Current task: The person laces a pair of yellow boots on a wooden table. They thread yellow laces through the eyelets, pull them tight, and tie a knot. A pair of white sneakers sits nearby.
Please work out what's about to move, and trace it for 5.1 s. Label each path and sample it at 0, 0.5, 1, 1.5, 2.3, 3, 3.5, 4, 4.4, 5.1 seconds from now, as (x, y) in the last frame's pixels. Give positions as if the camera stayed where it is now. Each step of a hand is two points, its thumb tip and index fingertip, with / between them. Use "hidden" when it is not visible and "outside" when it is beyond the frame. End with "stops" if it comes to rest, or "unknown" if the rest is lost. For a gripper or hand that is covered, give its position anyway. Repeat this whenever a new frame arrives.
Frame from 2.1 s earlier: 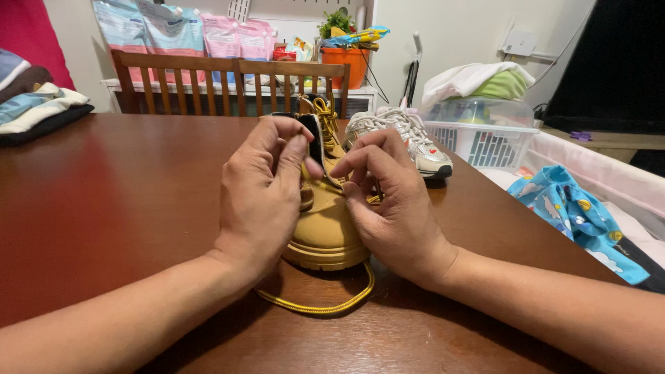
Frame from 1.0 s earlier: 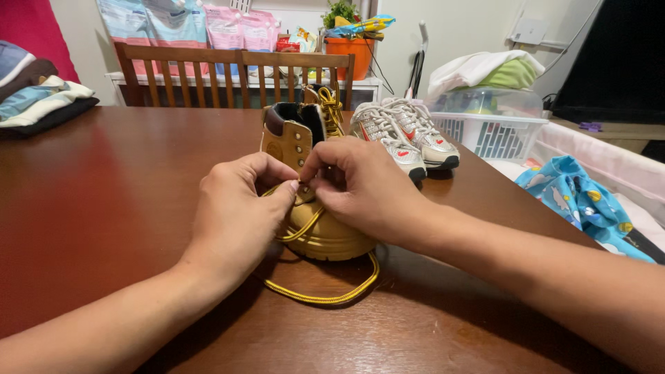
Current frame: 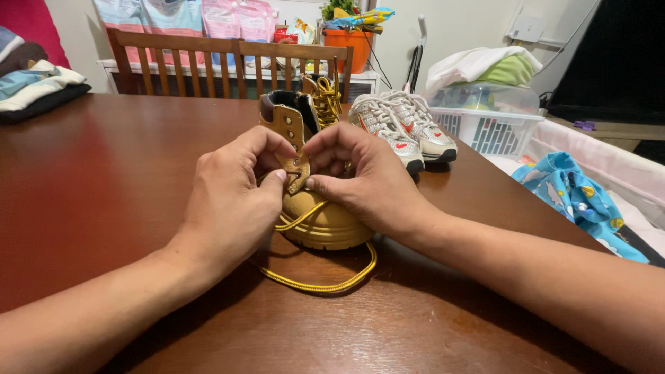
yellow boot: (310, 187) (308, 190) (308, 192) (314, 189) (312, 175) (315, 175) (315, 181) (320, 185) (327, 192) (324, 185)
yellow shoelace: (306, 216) (306, 220) (306, 218) (325, 207) (349, 142) (372, 160) (357, 174) (321, 177) (296, 187) (306, 179)
left hand: (279, 168)/(289, 156) (281, 174)/(291, 146) (288, 176)/(302, 157) (293, 180)/(307, 154) (286, 181)/(300, 152) (295, 191)/(313, 153) (299, 194)/(316, 149) (297, 198)/(321, 164) (312, 194)/(329, 166) (301, 188)/(324, 166)
right hand: (309, 181)/(306, 158) (307, 185)/(294, 168) (304, 183)/(305, 180) (326, 143)/(325, 151) (436, 93)/(426, 97) (393, 102)/(390, 117) (383, 120)/(389, 133) (396, 52)/(386, 88) (369, 108)/(346, 144) (354, 175)/(354, 179)

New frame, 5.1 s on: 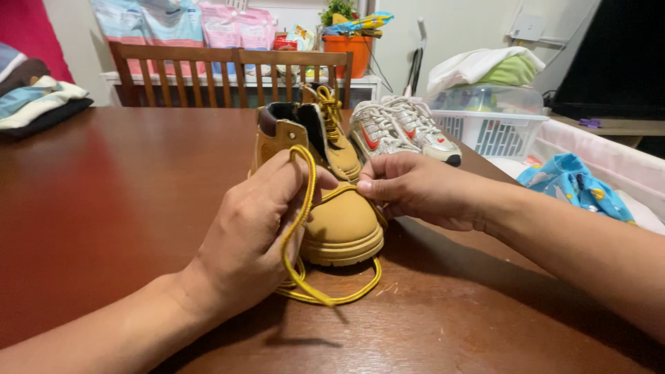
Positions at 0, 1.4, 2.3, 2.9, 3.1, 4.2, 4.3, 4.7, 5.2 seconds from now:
yellow boot: (328, 199) (318, 197) (309, 191) stops
yellow shoelace: (310, 192) (329, 186) (304, 201) (303, 189) (299, 183) (304, 183) (308, 180) (338, 181) (345, 205)
left hand: (305, 203)/(328, 180) (286, 184)/(292, 167) (276, 186)/(273, 125) (271, 158)/(249, 98) (257, 148)/(238, 95) (266, 151)/(236, 99) (269, 152)/(245, 101) (300, 179)/(303, 125) (334, 213)/(343, 159)
right hand: (359, 186)/(358, 189) (449, 120)/(440, 110) (383, 162)/(374, 145) (367, 237)/(337, 225) (438, 248)/(403, 238) (432, 154)/(426, 145) (428, 150)/(422, 146) (390, 171)/(387, 157) (366, 202)/(356, 187)

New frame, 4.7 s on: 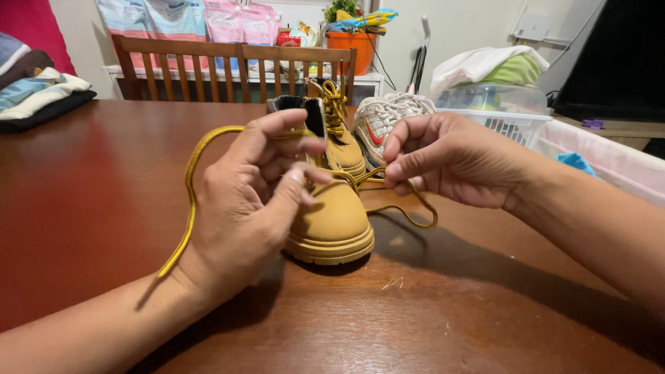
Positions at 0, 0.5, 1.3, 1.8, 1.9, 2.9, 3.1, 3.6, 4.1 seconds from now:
yellow shoelace: (343, 177) (350, 201) (343, 168) (336, 175) (335, 178) (339, 180) (336, 177) (348, 185) (348, 187)
left hand: (305, 174)/(308, 120) (339, 209)/(349, 155) (313, 176)/(331, 168) (324, 182)/(327, 170) (329, 183)/(330, 171) (295, 157)/(276, 107) (304, 171)/(316, 159) (323, 174)/(314, 174) (330, 174)/(330, 176)
right hand: (396, 168)/(392, 153) (372, 198)/(362, 183) (450, 143)/(437, 145) (367, 190)/(354, 179) (352, 191)/(340, 183) (368, 169)/(358, 164) (368, 151)/(362, 150) (357, 163)/(354, 160) (345, 165)/(342, 157)

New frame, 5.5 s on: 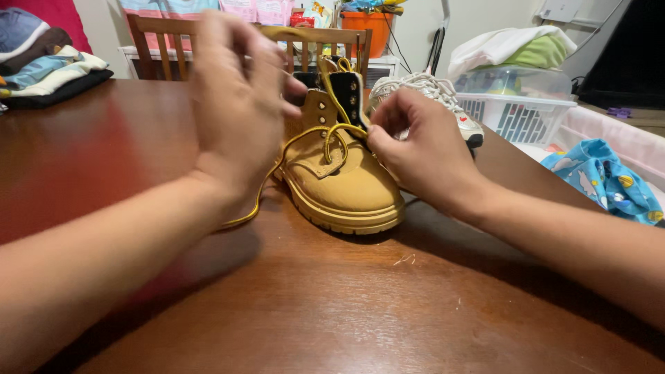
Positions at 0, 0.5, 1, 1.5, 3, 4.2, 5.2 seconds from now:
yellow boot: (332, 164) (357, 180) stops
yellow shoelace: (335, 130) (354, 119) (333, 133) (383, 120) (376, 124) (361, 139) (339, 111)
left hand: (265, 32)/(259, 46) (352, 119)/(334, 120) (306, 175)/(295, 153) (397, 120)/(380, 130) (377, 107)/(376, 131) (354, 103)/(353, 143) (258, 51)/(285, 118)
right hand: (374, 131)/(378, 130) (357, 129)/(358, 114) (345, 150)/(348, 149) (395, 110)/(384, 123) (398, 103)/(379, 114) (362, 135)/(348, 113) (375, 120)/(362, 125)

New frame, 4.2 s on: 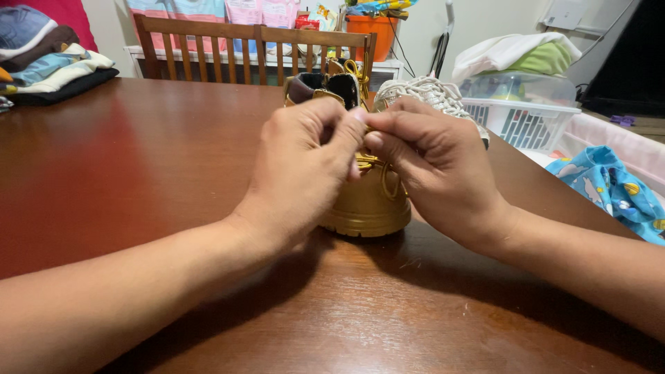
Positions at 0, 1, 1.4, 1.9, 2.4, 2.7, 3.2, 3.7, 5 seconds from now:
yellow boot: (364, 187) (364, 187) (364, 187) (364, 187) (364, 187) (343, 165) (343, 163) (343, 160) (346, 169)
yellow shoelace: (368, 145) (345, 117) (357, 104) (353, 108) (327, 108) (301, 97) (301, 107) (308, 113) (309, 93)
left hand: (361, 110)/(359, 149) (267, 58)/(291, 123) (379, 142)/(371, 139) (375, 123)/(380, 113) (296, 68)/(311, 86) (240, 34)/(256, 57) (247, 61)/(261, 80) (280, 74)/(285, 83) (306, 137)/(320, 94)
right hand: (369, 141)/(355, 120) (380, 127)/(367, 132) (388, 121)/(373, 119) (369, 140)/(359, 147) (361, 141)/(354, 153) (359, 145)/(353, 150) (361, 150)/(353, 156) (355, 161)/(345, 154) (320, 65)/(311, 69)

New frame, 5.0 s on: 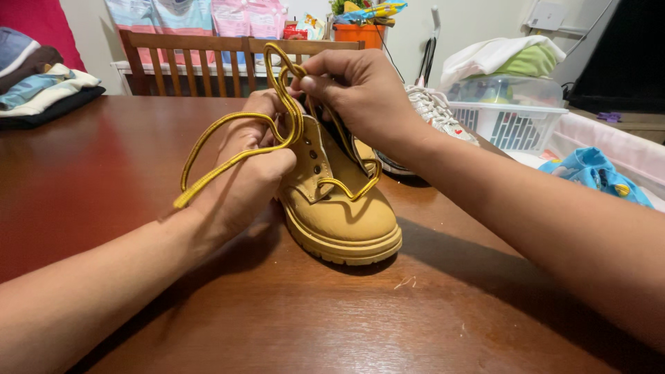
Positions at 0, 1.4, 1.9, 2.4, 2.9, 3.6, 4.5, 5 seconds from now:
yellow boot: (332, 187) (324, 188) (327, 190) (325, 186) (324, 187) (300, 180) (307, 178) (310, 186)
yellow shoelace: (293, 109) (253, 81) (260, 94) (252, 83) (244, 86) (254, 95) (252, 94) (257, 70)
left hand: (290, 155)/(304, 110) (241, 121)/(253, 51) (271, 138)/(251, 63) (287, 135)/(247, 64) (243, 135)/(229, 58) (278, 140)/(243, 77) (267, 139)/(237, 82) (274, 105)/(254, 76)
right hand: (304, 80)/(294, 84) (300, 133)/(311, 137) (307, 116)/(314, 117) (292, 80)/(304, 93) (307, 139)/(308, 132) (299, 114)/(301, 122) (295, 104)/(292, 107) (292, 102)/(283, 103)

